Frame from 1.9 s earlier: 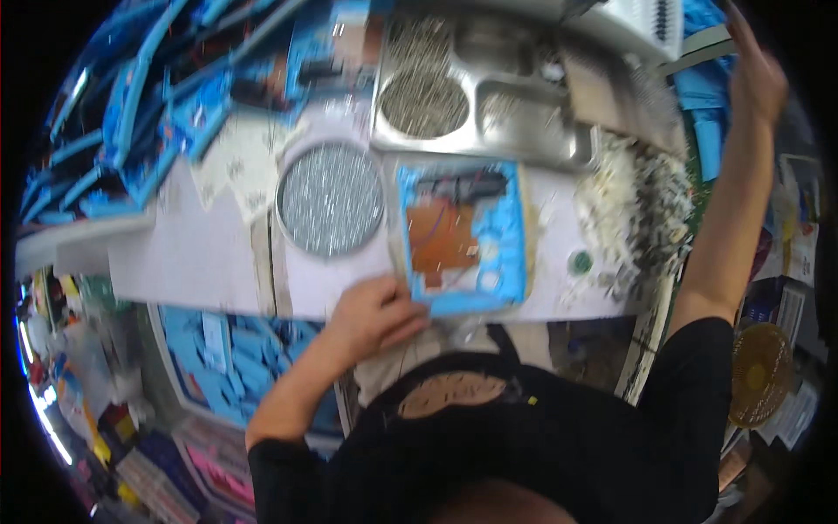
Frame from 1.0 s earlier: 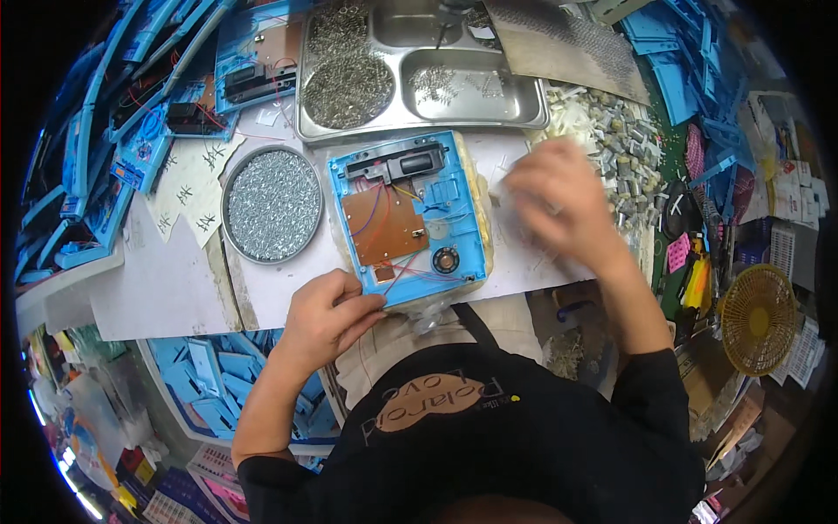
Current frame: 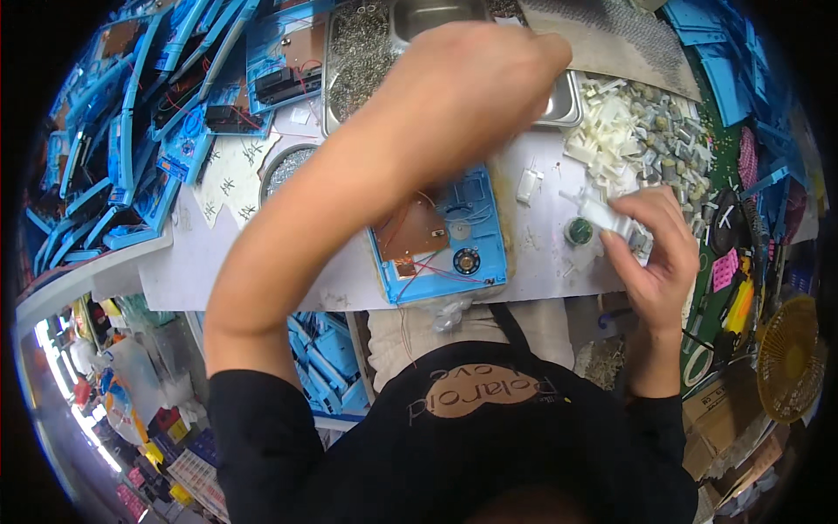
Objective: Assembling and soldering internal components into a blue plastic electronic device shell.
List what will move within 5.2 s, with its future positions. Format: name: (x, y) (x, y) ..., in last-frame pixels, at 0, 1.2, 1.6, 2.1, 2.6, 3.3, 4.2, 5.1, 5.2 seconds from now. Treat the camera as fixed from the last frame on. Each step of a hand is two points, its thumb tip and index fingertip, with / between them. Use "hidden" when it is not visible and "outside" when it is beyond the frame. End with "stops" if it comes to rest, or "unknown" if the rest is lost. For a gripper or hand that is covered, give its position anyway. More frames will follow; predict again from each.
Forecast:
white plastic bracket: (601, 215) (552, 251) (482, 233) (474, 231) stops
small silver motor: hidden hidden hidden hidden (558, 198) (593, 206) (648, 216) (589, 227) (588, 226)
left hand: (530, 93)/(536, 80) (478, 223)/(467, 219) (434, 230)/(429, 223) (440, 229)/(433, 223) (430, 239)/(427, 225) (568, 216)/(566, 194) (575, 25)/(576, 20) (483, 288)/(499, 279) (480, 293)/(494, 284)
right hand: (603, 235)/(615, 205) (558, 265)/(562, 234) (514, 245)/(501, 223) (500, 241)/(489, 215) (557, 202)/(556, 177) (585, 217)/(603, 193) (648, 239)/(651, 205) (593, 240)/(582, 213) (594, 240)/(582, 212)

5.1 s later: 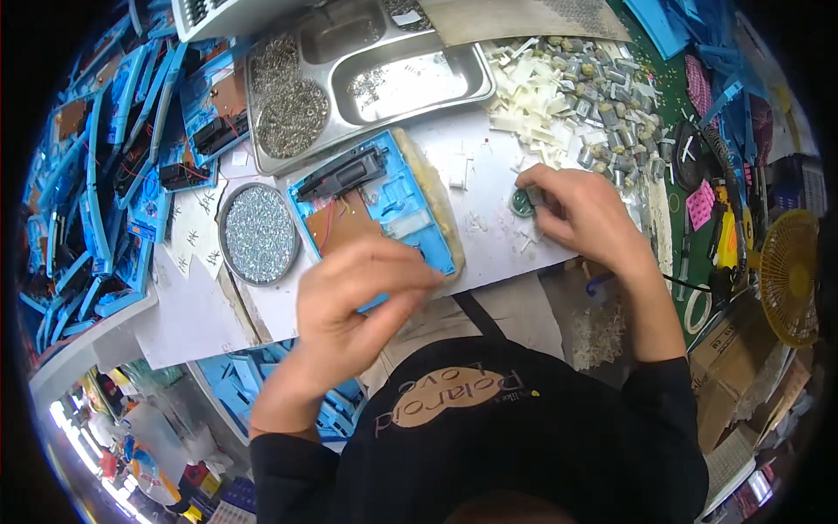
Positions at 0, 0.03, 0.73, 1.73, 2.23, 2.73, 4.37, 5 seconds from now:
small silver motor: (536, 195) (535, 195) (448, 253) (439, 286) (436, 276) (467, 201) (395, 181) (400, 189)
left hand: (418, 281)/(426, 267) (419, 286)/(426, 274) (437, 286)/(419, 248) (415, 297)/(403, 283) (406, 284)/(394, 273) (409, 226)/(404, 210) (367, 197)/(363, 186) (374, 198)/(367, 190)
right hand: (544, 208)/(525, 183) (545, 208)/(525, 182) (447, 274)/(428, 232) (441, 294)/(427, 271) (440, 289)/(425, 263) (472, 217)/(463, 188) (399, 193)/(393, 169) (459, 173)/(456, 162)

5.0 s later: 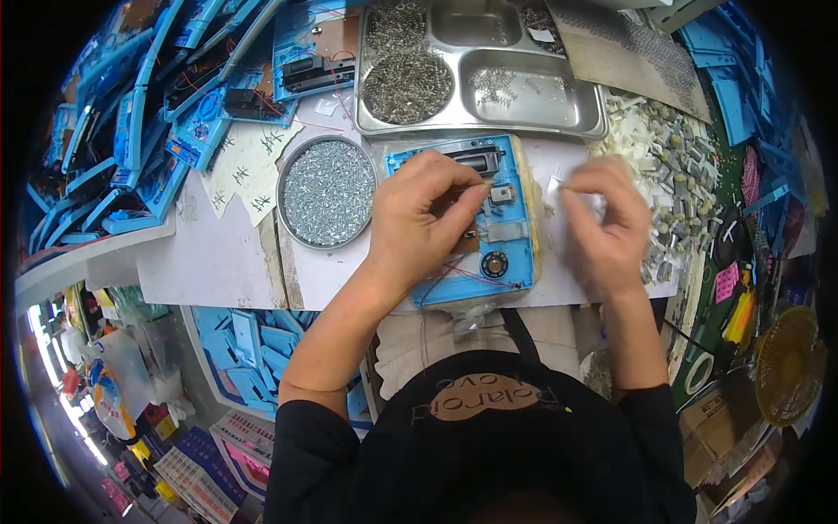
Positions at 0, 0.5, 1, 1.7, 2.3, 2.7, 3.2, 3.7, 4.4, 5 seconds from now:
left hand: (481, 195)/(477, 185) (488, 208)/(487, 200) (486, 207)/(484, 198) (490, 211)/(490, 200) (488, 213)/(488, 203) (490, 212)/(490, 202) (487, 212)/(488, 203) (489, 211)/(489, 201) (486, 209)/(488, 198) (488, 201)/(493, 190)
right hand: (564, 198)/(567, 189) (758, 311)/(750, 292) (751, 382)/(753, 357) (565, 285)/(581, 264) (564, 282)/(578, 264) (562, 285)/(571, 275) (563, 284)/(573, 273) (568, 283)/(581, 272) (572, 280)/(586, 266) (565, 267)/(577, 253)

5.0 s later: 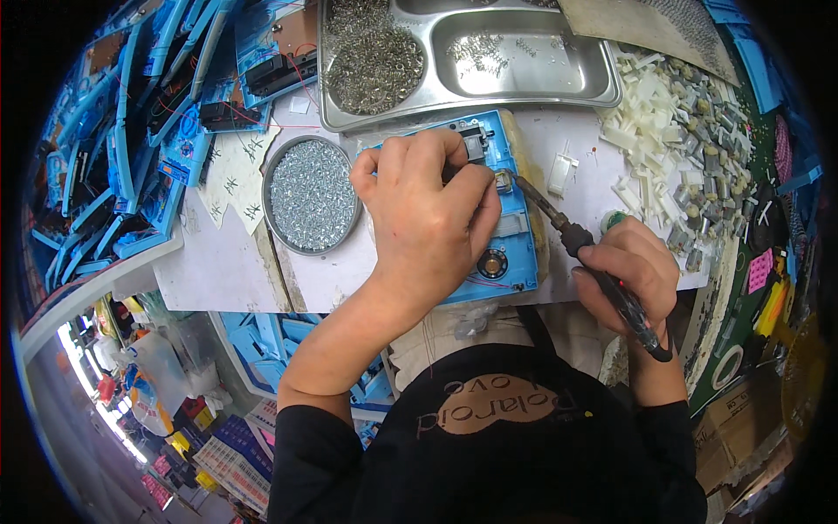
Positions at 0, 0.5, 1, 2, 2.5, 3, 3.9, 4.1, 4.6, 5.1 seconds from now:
soldering iron: (585, 252) (575, 252) (609, 254) (616, 241) (562, 184) (491, 133) (495, 123) (492, 121) (494, 143) (575, 240)
red and blue wire pair: hidden hidden hidden (407, 195) (444, 171) (450, 174) (444, 173) (444, 174) (447, 170) (444, 176)
left hand: (481, 190)/(484, 178) (483, 193)/(488, 179) (484, 192)/(488, 180) (394, 222)/(385, 214) (447, 179)/(440, 171) (443, 188)/(440, 179) (434, 188)/(443, 186) (440, 189)/(445, 184) (438, 182)/(431, 177) (439, 187)/(430, 190)
right hand: (576, 262)/(586, 250) (570, 266)/(569, 257) (599, 271)/(606, 260) (608, 261)/(618, 245) (537, 235)/(550, 176) (471, 178)/(453, 95) (456, 174)/(456, 85) (453, 171)/(454, 84) (458, 197)/(458, 135) (560, 262)/(576, 231)

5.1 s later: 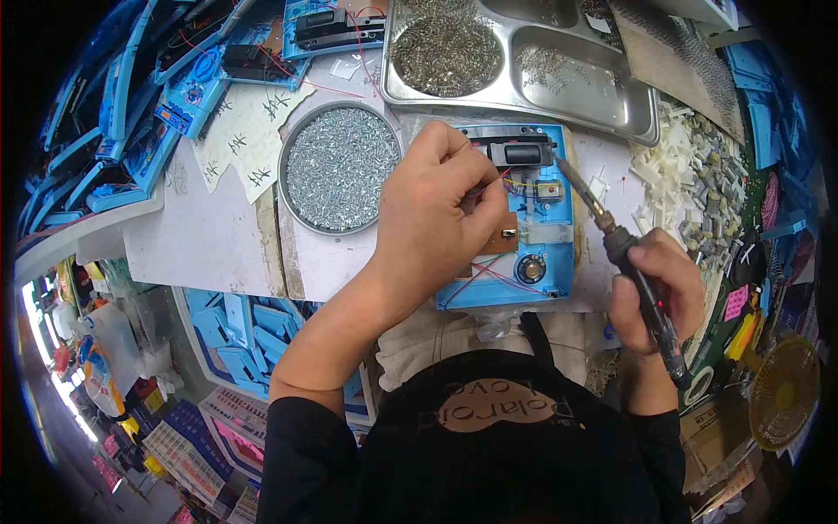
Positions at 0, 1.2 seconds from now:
soldering iron: (626, 255) (602, 248)
right hand: (607, 273)/(632, 248) (595, 260)/(602, 236)

